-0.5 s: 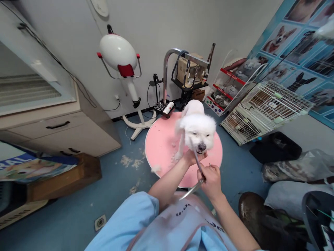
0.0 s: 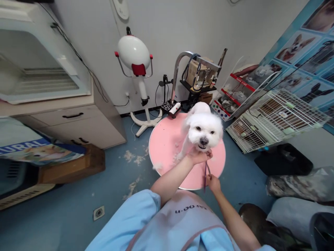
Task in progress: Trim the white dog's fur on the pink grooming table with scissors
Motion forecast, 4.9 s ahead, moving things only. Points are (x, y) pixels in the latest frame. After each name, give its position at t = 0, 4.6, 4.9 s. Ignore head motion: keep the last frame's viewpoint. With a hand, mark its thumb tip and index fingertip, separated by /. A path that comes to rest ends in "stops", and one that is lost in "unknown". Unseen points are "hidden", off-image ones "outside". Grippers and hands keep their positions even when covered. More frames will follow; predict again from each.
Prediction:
curved metal grooming scissors: (209, 172) (206, 170) (201, 180)
right hand: (207, 175)/(207, 179) (212, 181)/(208, 176) (197, 189)/(204, 193)

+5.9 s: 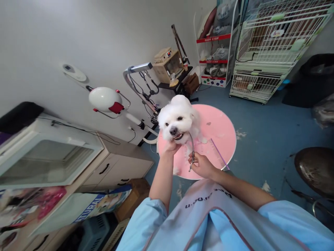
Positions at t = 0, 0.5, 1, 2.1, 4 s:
curved metal grooming scissors: (193, 152) (196, 153) (206, 144) (194, 174) (180, 154)
purple grooming comb: (219, 154) (219, 154) (213, 145) (184, 167) (217, 148)
left hand: (182, 130)/(182, 132) (184, 143)/(182, 137) (170, 137)/(174, 135) (177, 132)/(179, 132) (171, 135)/(174, 135)
right hand: (191, 165)/(188, 158) (191, 166)/(191, 159) (207, 149)/(209, 149) (183, 178)/(182, 179) (170, 168)/(173, 161)

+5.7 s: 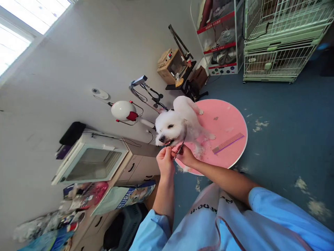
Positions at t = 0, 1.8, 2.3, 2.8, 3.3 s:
curved metal grooming scissors: hidden (200, 152) (217, 169) (204, 149) (204, 152)
small fluffy white dog: (178, 125) (176, 126) (168, 130) stops
left hand: (171, 146)/(173, 148) (187, 151)/(190, 150) (182, 137)/(189, 137) (183, 139)/(190, 148) (186, 140)/(193, 150)

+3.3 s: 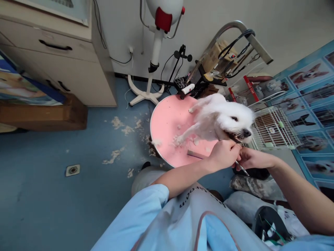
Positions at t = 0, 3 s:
curved metal grooming scissors: (240, 166) (197, 172)
left hand: (240, 146)/(239, 158) (216, 125)/(214, 122)
right hand: (239, 168)/(239, 165) (199, 177)/(195, 173)

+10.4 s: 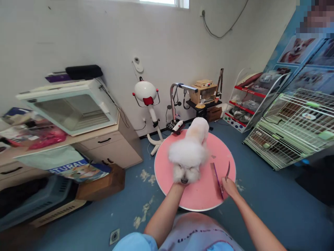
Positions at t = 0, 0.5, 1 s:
curved metal grooming scissors: (226, 176) (200, 176) (196, 171)
right hand: (221, 176)/(222, 182) (196, 188)/(197, 181) (192, 187)/(193, 183)

